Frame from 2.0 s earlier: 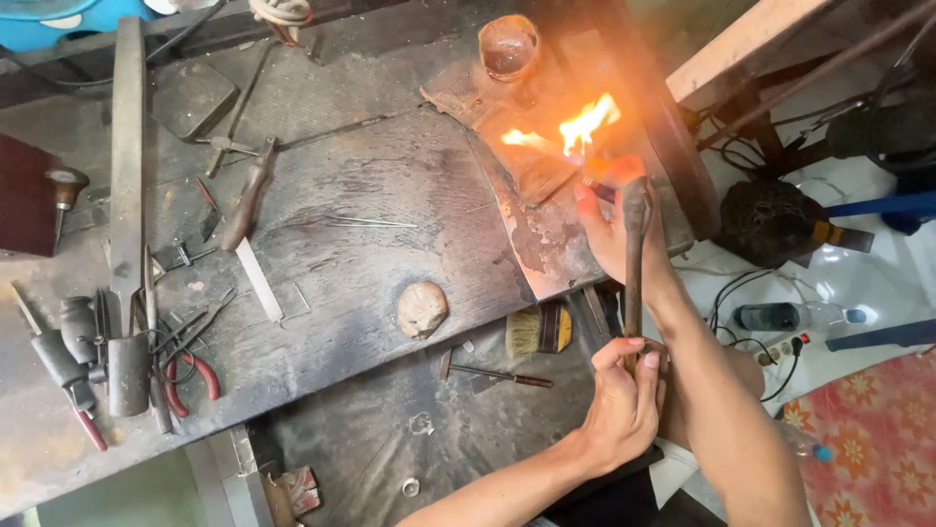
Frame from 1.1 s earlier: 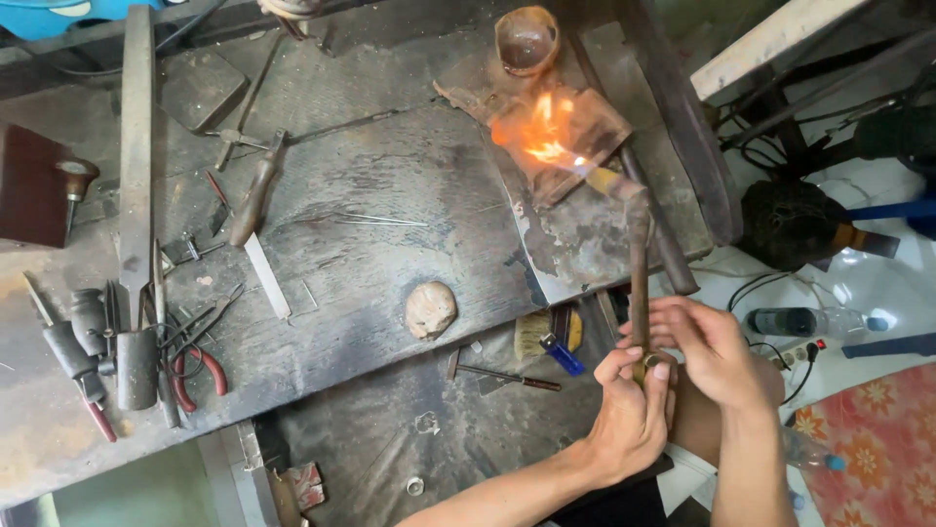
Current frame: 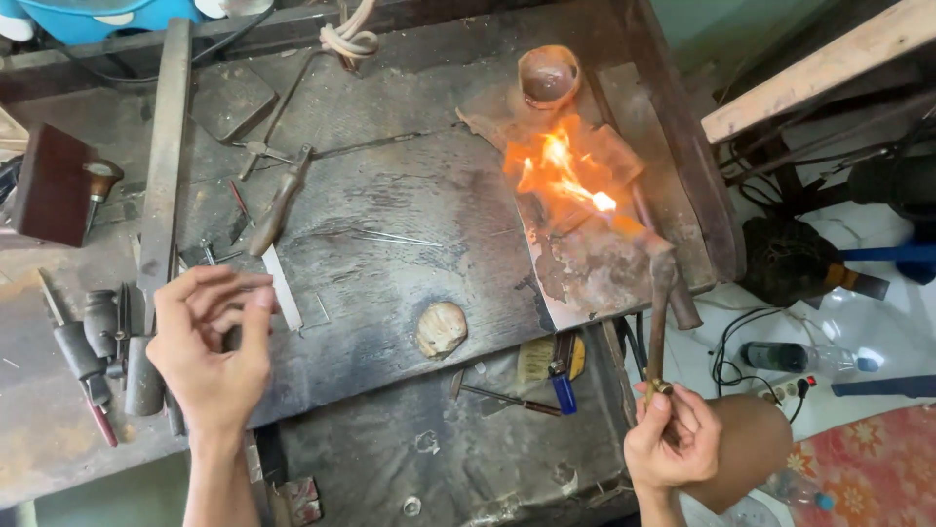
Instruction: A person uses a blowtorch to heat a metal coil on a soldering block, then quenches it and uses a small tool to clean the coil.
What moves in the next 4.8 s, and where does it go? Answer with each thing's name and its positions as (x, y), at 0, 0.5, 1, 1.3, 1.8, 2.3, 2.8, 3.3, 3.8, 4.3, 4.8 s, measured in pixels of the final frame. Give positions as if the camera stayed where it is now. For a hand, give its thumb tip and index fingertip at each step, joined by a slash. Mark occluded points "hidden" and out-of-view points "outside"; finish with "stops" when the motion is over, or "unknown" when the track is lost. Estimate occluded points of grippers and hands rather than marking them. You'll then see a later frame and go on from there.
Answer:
left hand: (262, 291)/(225, 275) (179, 283)/(156, 285) (183, 282)/(160, 286) stops

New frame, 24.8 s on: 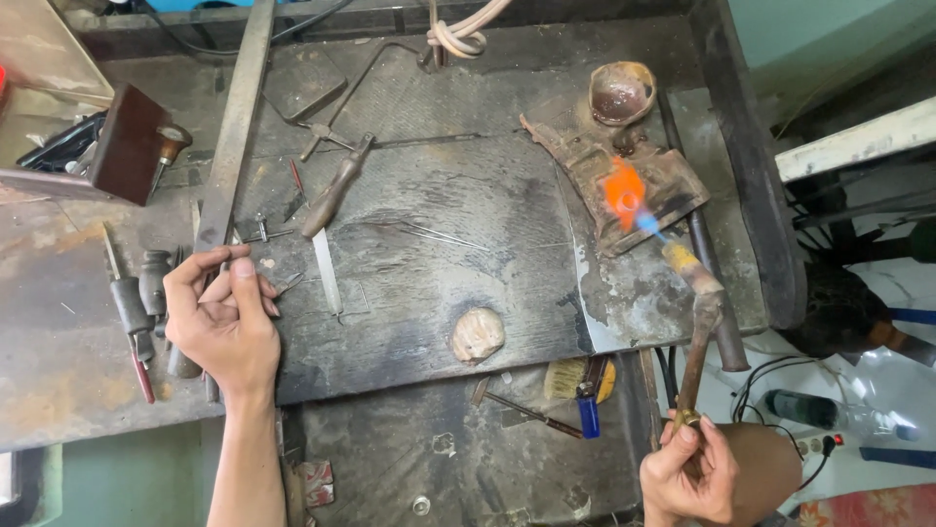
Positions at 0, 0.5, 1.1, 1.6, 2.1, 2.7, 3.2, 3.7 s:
metal blowtorch: (701, 334) (702, 333) (701, 332) (718, 310) (746, 286) (738, 275) stops
right hand: (695, 427)/(707, 422) (694, 427)/(706, 421) (693, 427)/(707, 422) (721, 413)/(730, 405) (761, 399)/(770, 391) (757, 392)/(767, 382) (758, 392)/(769, 386) (768, 382)/(774, 372)

